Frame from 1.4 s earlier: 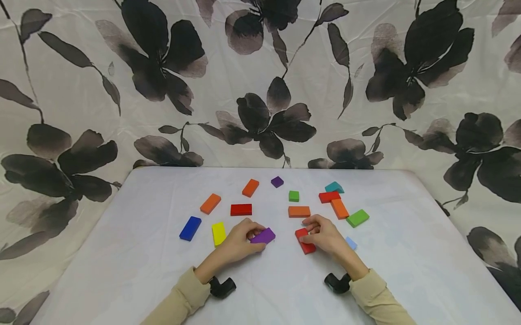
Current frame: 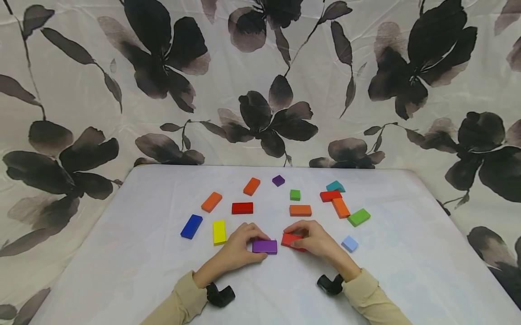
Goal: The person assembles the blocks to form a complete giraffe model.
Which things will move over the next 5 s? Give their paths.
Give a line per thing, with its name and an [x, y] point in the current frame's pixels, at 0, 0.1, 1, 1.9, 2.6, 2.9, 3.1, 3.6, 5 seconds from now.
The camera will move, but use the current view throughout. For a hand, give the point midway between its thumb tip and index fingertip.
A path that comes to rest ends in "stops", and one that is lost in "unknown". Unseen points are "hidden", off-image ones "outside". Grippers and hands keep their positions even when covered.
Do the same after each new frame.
orange rectangular block: [300, 210] [300, 210] [300, 210] [300, 210] [300, 210] [300, 210] [300, 210] [299, 209] [300, 226]
left hand: [261, 246] [262, 246] [265, 244] [269, 244] [269, 244] [270, 244] [270, 244] [269, 244] [262, 234]
right hand: [281, 236] [278, 238] [275, 243] [275, 243] [275, 242] [275, 242] [276, 239] [291, 205] [295, 227]

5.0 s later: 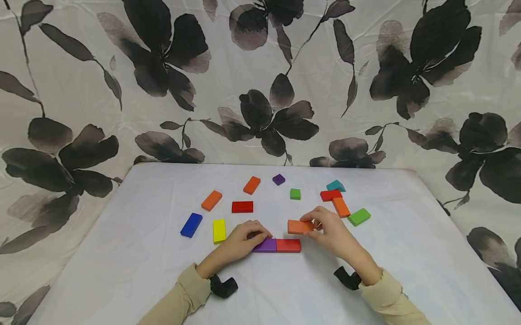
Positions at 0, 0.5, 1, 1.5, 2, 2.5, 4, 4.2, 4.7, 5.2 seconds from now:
orange rectangular block: [300, 227] [268, 262] [263, 261] [265, 262] stops
left hand: [261, 234] [261, 234] [261, 234] [267, 247] [267, 253] [267, 253] [269, 255] stops
right hand: [295, 227] [264, 260] [259, 259] [277, 242] [279, 245] stops

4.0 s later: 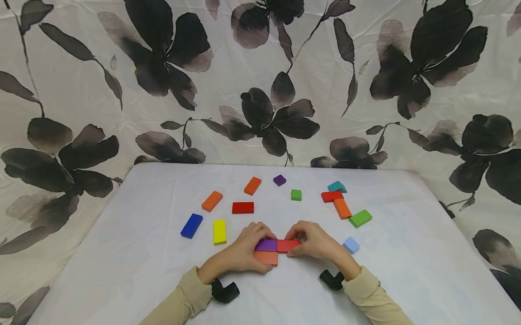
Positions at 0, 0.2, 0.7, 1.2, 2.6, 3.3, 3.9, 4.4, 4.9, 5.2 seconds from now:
green rectangular block: [361, 218] [361, 218] [361, 218] [361, 218] hidden [360, 217] [361, 221] [356, 212] [332, 208] [314, 216]
left hand: [267, 252] [268, 253] [269, 252] [270, 252] [266, 241] [263, 246] [264, 249] stops
right hand: [279, 245] [279, 246] [279, 245] [279, 245] [318, 209] [352, 214] [354, 221] [349, 212] [327, 210] [309, 218]

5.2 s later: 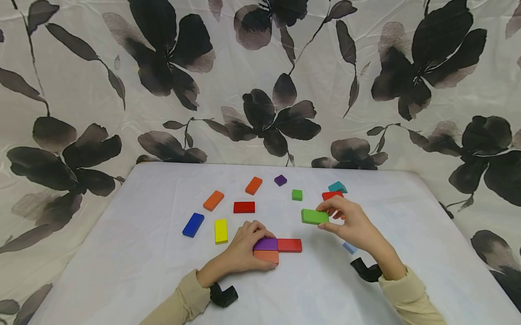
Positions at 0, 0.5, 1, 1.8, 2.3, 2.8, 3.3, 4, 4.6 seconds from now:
green rectangular block: [315, 217] [296, 246] [292, 260] stops
right hand: [310, 219] [290, 246] [285, 259] [279, 251] [279, 251] [279, 251] [279, 250] [295, 211] [317, 193]

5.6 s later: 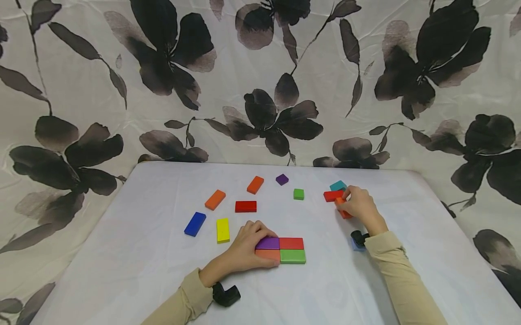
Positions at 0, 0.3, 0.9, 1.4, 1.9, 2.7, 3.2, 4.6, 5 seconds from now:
orange rectangular block: [343, 209] [341, 206] [325, 227] [313, 274] [309, 283] [306, 282] [303, 279] stops
right hand: [332, 202] [330, 199] [313, 221] [299, 267] [294, 277] [300, 280] [298, 276] [294, 262] [297, 258]

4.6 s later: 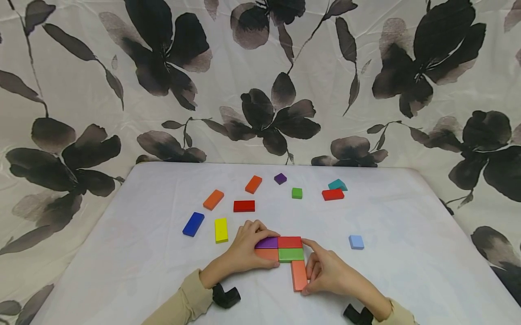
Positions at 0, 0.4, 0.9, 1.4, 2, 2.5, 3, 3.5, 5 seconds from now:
light blue square block: [356, 242] [356, 242] [356, 242] [356, 242] [355, 241] [351, 238] [337, 246] [319, 286] [302, 300]
right hand: [292, 261] [295, 258] [339, 221] [349, 233] [347, 240] [343, 236] [330, 245] [311, 284] [295, 292]

